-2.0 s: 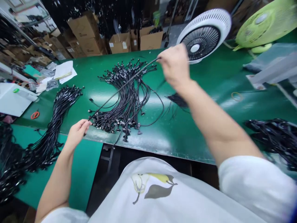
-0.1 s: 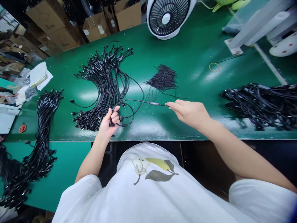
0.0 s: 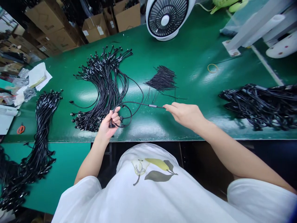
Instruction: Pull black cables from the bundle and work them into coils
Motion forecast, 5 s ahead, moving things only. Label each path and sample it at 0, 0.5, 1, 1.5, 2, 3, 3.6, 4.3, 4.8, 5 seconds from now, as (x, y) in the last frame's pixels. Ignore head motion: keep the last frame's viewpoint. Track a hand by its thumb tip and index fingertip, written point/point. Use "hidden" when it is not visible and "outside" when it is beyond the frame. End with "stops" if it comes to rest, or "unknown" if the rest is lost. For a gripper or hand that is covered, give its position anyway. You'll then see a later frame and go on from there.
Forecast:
black cable: (131, 106) (141, 118) (144, 124) (151, 126) (151, 124) (143, 116) (147, 116) (144, 118) stops
black twist tie: (174, 97) (174, 97) (174, 97) (174, 97) (174, 97) (177, 95) (153, 106) hidden hidden hidden
left hand: (111, 109)/(116, 107) (139, 121)/(141, 124) (140, 122)/(141, 133) (149, 128)/(150, 135) (153, 131)/(148, 136) (145, 119)/(144, 124) (149, 118)/(150, 117) (141, 124)/(145, 123) (145, 132)/(147, 133) (145, 133)/(146, 133)
right hand: (168, 110)/(165, 109) (143, 123)/(144, 124) (149, 110)/(150, 116) (157, 102)/(149, 110) (157, 109)/(148, 111) (180, 97)/(180, 97) (152, 121)/(149, 120) (144, 130)/(140, 128) (146, 130)/(146, 130) (147, 128)/(147, 130)

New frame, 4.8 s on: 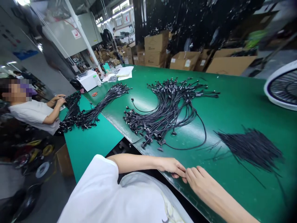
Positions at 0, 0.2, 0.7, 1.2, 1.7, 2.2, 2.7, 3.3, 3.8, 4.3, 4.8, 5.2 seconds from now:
black cable: (198, 164) (197, 164) (195, 164) (208, 163) (199, 160) (201, 160) (207, 160) (210, 164) (241, 185) hidden hidden hidden
black cable: hidden hidden hidden hidden hidden hidden hidden hidden hidden hidden (168, 127) (159, 126)
left hand: (186, 178)/(188, 181) (183, 178)/(185, 179) (196, 174)/(206, 171) (198, 168)/(205, 174) (202, 177)/(200, 168) (211, 185)/(218, 164) (209, 161)/(211, 152) (212, 157)/(200, 157) (190, 150)/(185, 148) (160, 136)/(161, 131) (163, 133)/(165, 132) (135, 135)/(133, 138)
right hand: (191, 177)/(188, 177) (193, 177)/(189, 178) (198, 167)/(196, 172) (208, 165)/(207, 170) (206, 167)/(201, 173) (206, 166)/(208, 167) (220, 172)/(211, 167) (216, 173)/(214, 167) (248, 193)/(243, 189) outside (267, 182)/(263, 165) (184, 108)/(182, 109)

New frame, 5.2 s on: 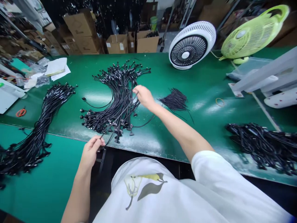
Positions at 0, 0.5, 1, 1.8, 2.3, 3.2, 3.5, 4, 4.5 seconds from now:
black cable: (120, 118) (147, 137) (147, 115) (147, 129) (155, 135) (168, 144) (171, 143) (161, 132) (158, 135)
black twist tie: (191, 116) (191, 116) (191, 116) (191, 116) (191, 116) (191, 116) (191, 116) (191, 119) (158, 137)
left hand: (101, 141)/(101, 144) (119, 127)/(124, 126) (120, 118)/(124, 123) (147, 129)/(149, 131) (151, 133)/(148, 143) (169, 146)/(166, 153) (171, 147)/(167, 153) (165, 135)/(160, 141) (161, 137)/(158, 137)
right hand: (132, 92)/(132, 93) (166, 126)/(164, 126) (179, 119)/(173, 118) (158, 141)/(158, 143) (160, 124)/(157, 133) (174, 120)/(164, 129) (176, 120)/(164, 131) (196, 120)/(195, 121) (157, 139)/(155, 139)

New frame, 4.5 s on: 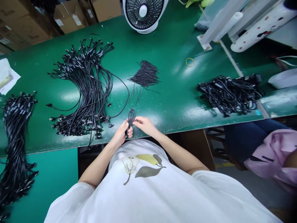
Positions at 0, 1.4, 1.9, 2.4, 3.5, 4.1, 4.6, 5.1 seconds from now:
black cable: (130, 120) (131, 131) (125, 112) (125, 123) (131, 113) (137, 112) (148, 110) hidden
left hand: (131, 123)/(133, 122) (136, 125)/(134, 128) (126, 112)/(127, 112) (117, 111)/(125, 117) (131, 115)/(127, 104) (132, 105)/(132, 108) (140, 108)/(140, 108) (92, 111)/(90, 106)

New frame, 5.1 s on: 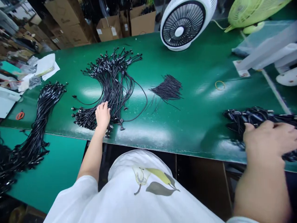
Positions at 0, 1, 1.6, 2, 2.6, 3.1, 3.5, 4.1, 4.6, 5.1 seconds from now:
black cable: hidden (112, 61) (143, 120) (137, 111) (131, 114) (140, 124) (145, 134) (151, 133) (152, 132) (143, 124)
left hand: (109, 109)/(109, 104) (82, 112)/(84, 113) (138, 128)/(143, 126) (114, 112)/(118, 115) (120, 108)/(123, 110) (135, 121)/(135, 128) (143, 133)/(140, 142) (152, 143)/(149, 145) (154, 139)/(152, 141) (146, 128)/(142, 134)
right hand: (251, 119)/(259, 108) (135, 6)/(150, 12) (149, 120)/(153, 119) (173, 119)/(170, 116) (156, 137)/(159, 140) (145, 113)/(145, 119) (149, 117)/(143, 121) (157, 110)/(146, 121) (164, 108)/(150, 117) (171, 108)/(172, 108)

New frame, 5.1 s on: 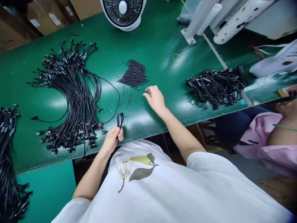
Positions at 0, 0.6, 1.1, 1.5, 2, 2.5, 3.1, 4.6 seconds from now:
black cable: (120, 123) (122, 119) (121, 131) (121, 140) (112, 123) (115, 123) (116, 118) (125, 126)
black twist tie: (142, 90) (124, 126) hidden hidden hidden hidden hidden hidden
left hand: (123, 126)/(123, 132) (124, 124)/(127, 120) (124, 135)/(122, 138) (127, 136)/(125, 136) (114, 125)/(115, 122) (117, 126)/(121, 120) (116, 120)/(121, 119) (119, 119)/(124, 121)
right hand: (141, 96)/(142, 96) (128, 127)/(127, 127) (123, 137)/(125, 135) (127, 135)/(128, 133) (118, 117)/(121, 121) (117, 126)/(120, 130) (118, 122)/(126, 124) (131, 129)/(128, 120)

